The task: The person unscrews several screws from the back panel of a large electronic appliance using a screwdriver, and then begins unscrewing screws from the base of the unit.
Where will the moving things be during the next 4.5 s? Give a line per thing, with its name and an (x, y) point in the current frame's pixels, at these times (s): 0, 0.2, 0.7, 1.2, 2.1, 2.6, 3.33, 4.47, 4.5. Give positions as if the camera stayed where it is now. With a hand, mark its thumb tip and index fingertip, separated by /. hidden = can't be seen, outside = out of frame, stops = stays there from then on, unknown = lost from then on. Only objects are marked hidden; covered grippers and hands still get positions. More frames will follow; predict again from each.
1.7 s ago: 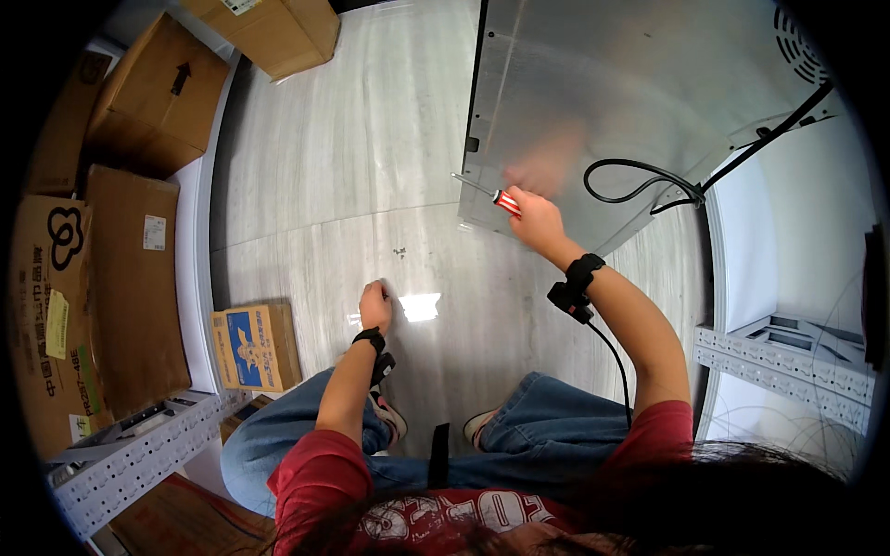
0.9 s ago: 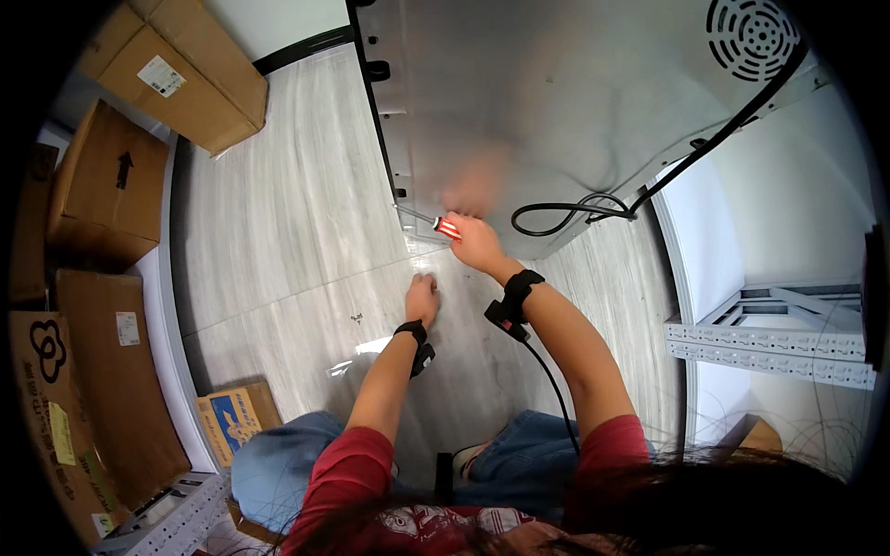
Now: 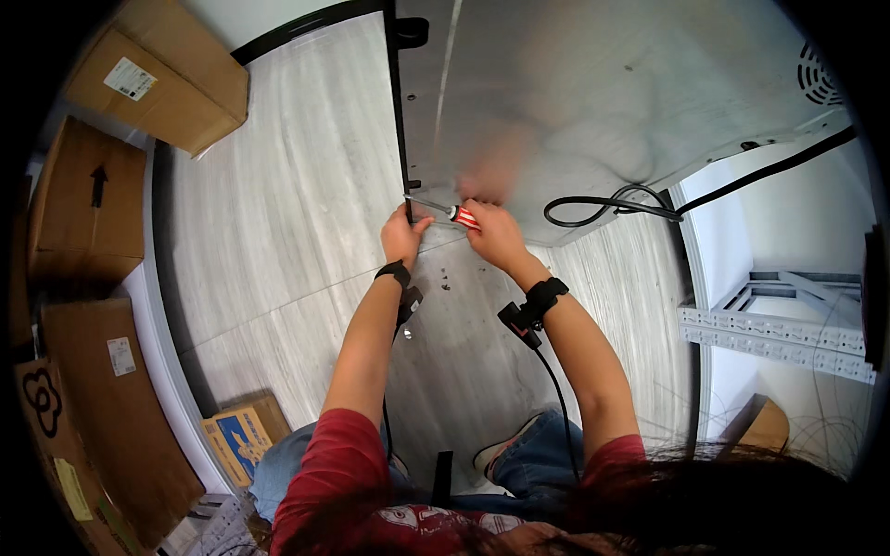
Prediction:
red and white striped screwdriver: (458, 214) (456, 231) (476, 271) (464, 255) (470, 260) (474, 284) (477, 305) (471, 289) (470, 289)
left hand: (432, 219)/(410, 209) (429, 220)/(406, 214) (433, 243)/(410, 245) (415, 249)/(410, 244) (428, 255)/(430, 248) (433, 274)/(437, 268) (427, 266)/(432, 262) (431, 274)/(434, 268) (431, 275)/(434, 269)
right hand: (475, 226)/(469, 213) (468, 243)/(466, 229) (480, 288)/(485, 275) (460, 273)/(477, 265) (466, 278)/(482, 270) (472, 300)/(487, 292) (485, 320)/(491, 312) (478, 300)/(480, 291) (480, 299)/(480, 292)

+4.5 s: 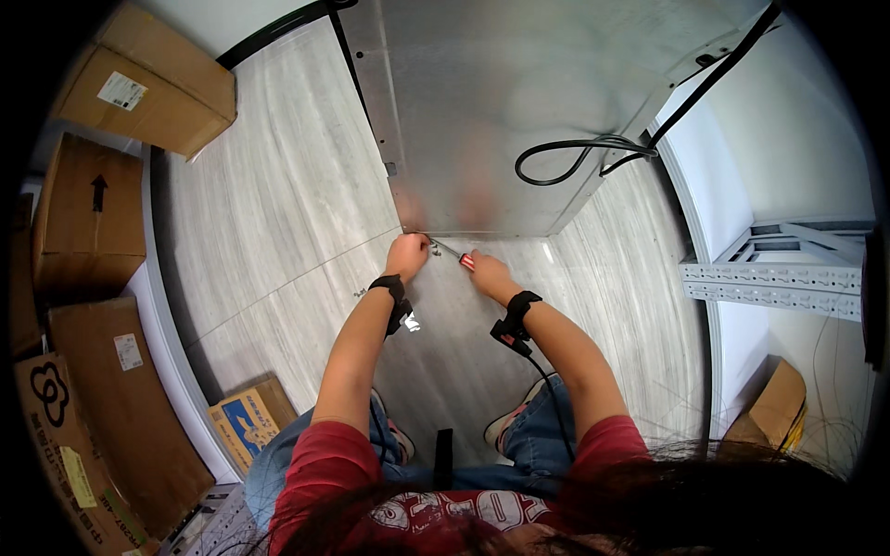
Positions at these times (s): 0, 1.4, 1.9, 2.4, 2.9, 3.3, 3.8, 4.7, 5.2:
red and white striped screwdriver: (464, 259) (470, 285) (474, 291) (477, 296) (481, 297) (487, 311) (491, 318) (504, 315) (507, 316)
left hand: (423, 246)/(426, 241) (423, 275)/(424, 272) (424, 286)/(426, 279) (431, 304)/(430, 288) (440, 292)/(442, 279) (438, 311)/(442, 292) (454, 311)/(452, 302) (461, 301)/(456, 293) (462, 300)/(461, 291)
right hand: (475, 268)/(474, 261) (481, 290)/(481, 284) (486, 297)/(483, 287) (486, 307)/(488, 297) (483, 306)/(492, 295) (490, 320)/(499, 312) (494, 326)/(503, 319) (511, 325)/(515, 314) (512, 327)/(517, 315)

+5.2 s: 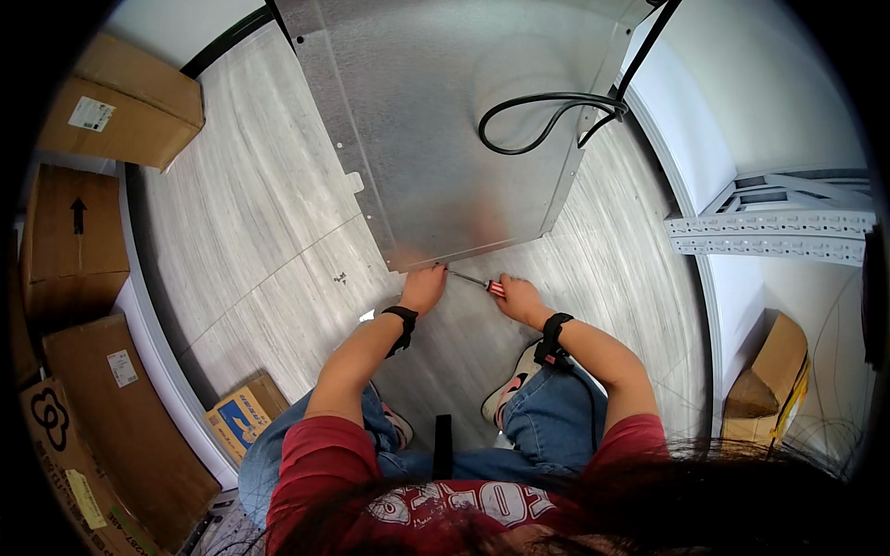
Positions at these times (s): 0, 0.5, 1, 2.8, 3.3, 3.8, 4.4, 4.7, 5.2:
red and white striped screwdriver: (492, 286) (492, 285) (491, 286) (495, 290) (491, 286) (469, 261) (453, 229) (455, 234) (458, 235)
left hand: (445, 274)/(443, 266) (446, 274)/(444, 268) (445, 274)/(444, 266) (442, 279)/(446, 271) (448, 287)/(444, 281) (430, 279)/(420, 281) (399, 246)/(396, 239) (399, 236)/(397, 224) (399, 227)/(407, 237)
right hand: (498, 297)/(503, 285) (498, 296)/(503, 284) (498, 296)/(501, 284) (498, 301)/(495, 291) (497, 298)/(494, 288) (474, 273)/(472, 261) (460, 245)/(453, 230) (461, 247)/(454, 234) (466, 249)/(461, 234)

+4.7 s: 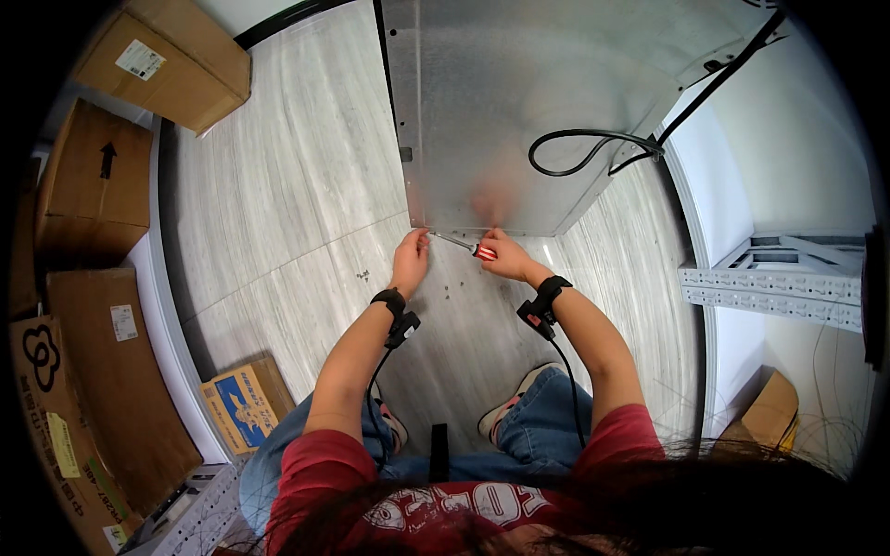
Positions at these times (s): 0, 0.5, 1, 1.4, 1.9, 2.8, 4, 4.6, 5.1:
small metal screw: (446, 286) (446, 286) (446, 286) (447, 283) (448, 247) (448, 230) (447, 232) (448, 229) (471, 207)
left hand: (425, 244)/(426, 232) (428, 235)/(434, 246) (433, 278)/(432, 276) (444, 287)/(444, 280) (446, 246)/(447, 245) (442, 226)/(445, 227) (441, 226)/(446, 225) (444, 222)/(447, 227) (446, 215)/(441, 196)
right hand: (484, 264)/(479, 250) (488, 267)/(486, 252) (490, 269)/(487, 254) (491, 269)/(487, 255) (487, 260)/(486, 247) (485, 277)/(491, 269) (473, 280)/(486, 272) (470, 279)/(484, 270) (486, 259)/(501, 254)

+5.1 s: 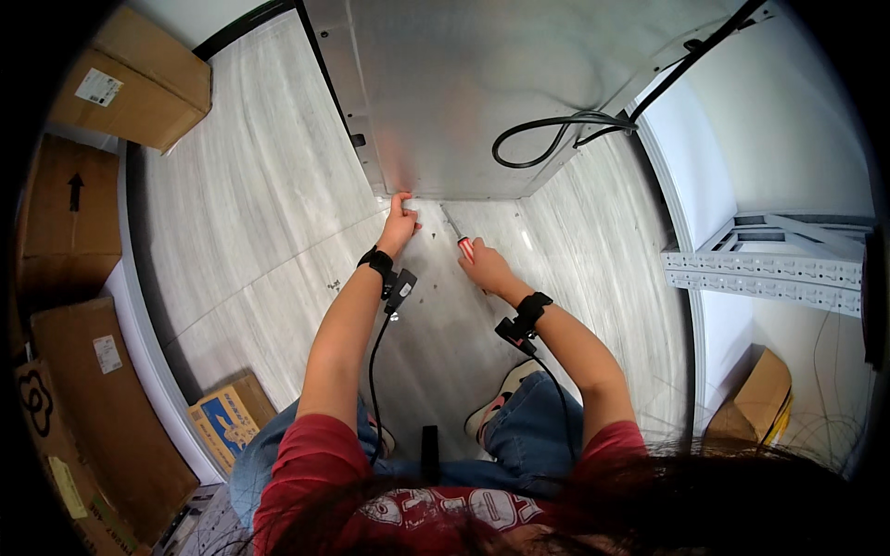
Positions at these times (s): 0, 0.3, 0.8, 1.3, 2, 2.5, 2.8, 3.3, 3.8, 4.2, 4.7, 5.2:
red and white striped screwdriver: (464, 243) (444, 238) (437, 225) (433, 224) (453, 202) (455, 190) (455, 211) (442, 223) (425, 221) (424, 219) (412, 224) (422, 221)
small metal screw: (441, 206) (424, 200) (423, 187) (422, 184) (421, 173) (416, 170) (424, 180) (420, 185) (420, 183) stops
left hand: (416, 216)/(410, 196) (415, 208)/(409, 186) (419, 204)/(412, 185) (418, 201)/(411, 182) (416, 206)/(414, 185) (395, 205)/(411, 182) (392, 205)/(411, 180) (391, 206)/(409, 183) (401, 210)/(410, 193) (417, 239)/(419, 248) (411, 257)/(396, 246) (429, 260)/(421, 249)
right hand: (460, 259)/(476, 252) (440, 254)/(456, 248) (429, 239)/(447, 233) (425, 239)/(443, 231) (453, 216)/(461, 200) (458, 204)/(464, 182) (454, 228)/(465, 213) (437, 237)/(451, 228) (414, 229)/(433, 226) (412, 226)/(432, 223) (412, 242)/(431, 246) (418, 244)/(426, 250)

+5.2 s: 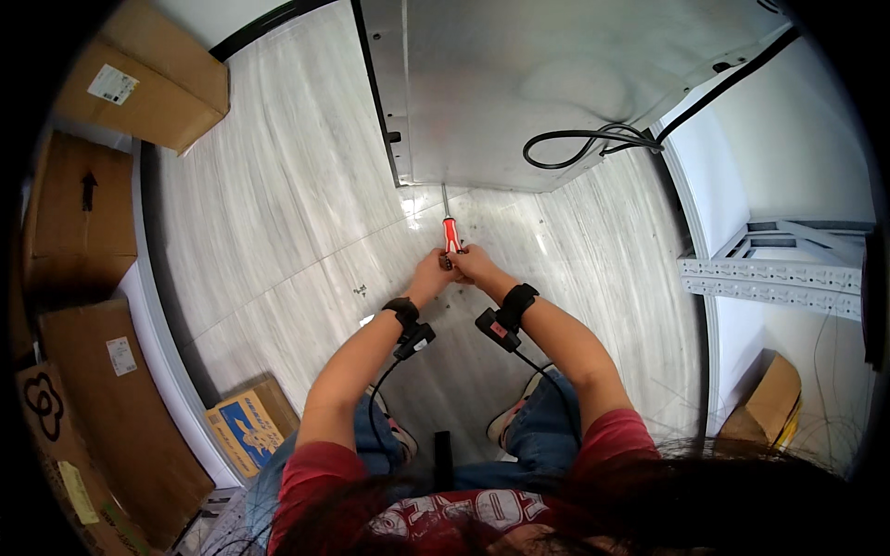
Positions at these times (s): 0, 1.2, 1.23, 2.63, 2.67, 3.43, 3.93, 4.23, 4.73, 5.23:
red and white striped screwdriver: (449, 227) (460, 224) (460, 225) (460, 223) (462, 222) (462, 222) (479, 217) stops
small metal screw: (444, 185) (449, 184) (449, 185) (446, 182) (448, 183) (454, 183) (469, 178) stops
left hand: (457, 265)/(447, 254) (460, 219)/(461, 230) (460, 219)/(461, 231) (462, 216)/(462, 229) (464, 217)/(464, 229) (441, 188)/(405, 170) (450, 191)/(417, 172) (457, 183)/(418, 162) (450, 179)/(407, 169) (448, 181)/(406, 167)
right hand: (445, 249)/(452, 255) (453, 251)/(475, 244) (453, 251)/(475, 245) (450, 248)/(473, 251) (451, 248)/(474, 250) (453, 248)/(478, 245) (473, 240)/(493, 242) (468, 237)/(475, 242) (473, 244)/(491, 237) (482, 234)/(483, 244)

